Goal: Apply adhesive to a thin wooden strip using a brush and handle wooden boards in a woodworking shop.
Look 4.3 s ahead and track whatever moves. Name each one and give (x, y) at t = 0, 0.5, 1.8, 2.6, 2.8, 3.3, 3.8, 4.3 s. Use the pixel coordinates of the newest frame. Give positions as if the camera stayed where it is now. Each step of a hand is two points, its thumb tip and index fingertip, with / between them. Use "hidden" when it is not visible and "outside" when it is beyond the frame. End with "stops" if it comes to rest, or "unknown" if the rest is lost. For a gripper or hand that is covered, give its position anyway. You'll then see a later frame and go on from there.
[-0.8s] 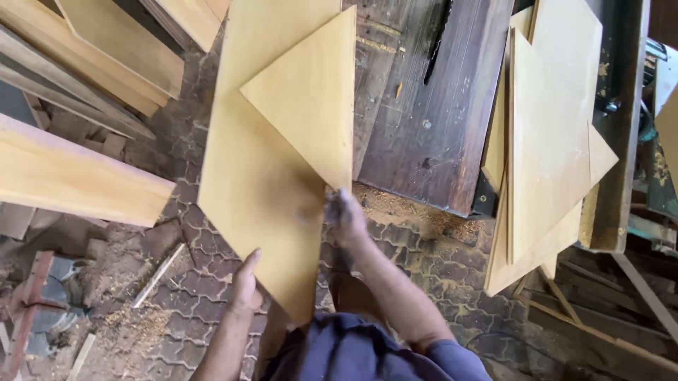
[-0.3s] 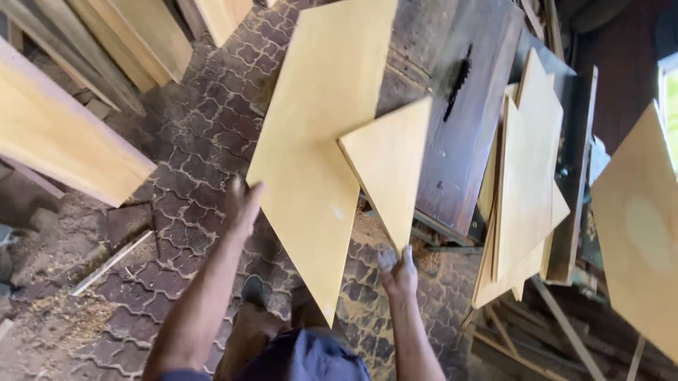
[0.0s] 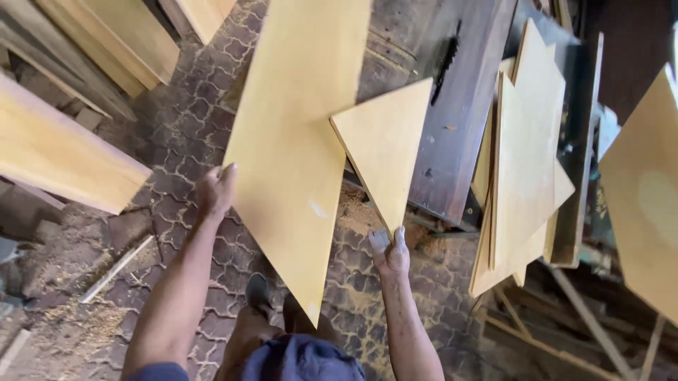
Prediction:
long wooden board with angled ends: (293, 125) (290, 133) (279, 170) (261, 142) (265, 181) outside outside outside
left hand: (234, 162)/(234, 172) (228, 166)/(230, 171) (226, 190)/(243, 194) (225, 172)/(256, 175) (239, 175)/(267, 179) (325, 323)/(333, 341) outside outside
right hand: (403, 226)/(390, 221) (362, 225)/(358, 218) (321, 255)/(319, 257) (322, 316)/(338, 310) outside/(343, 358) outside outside outside

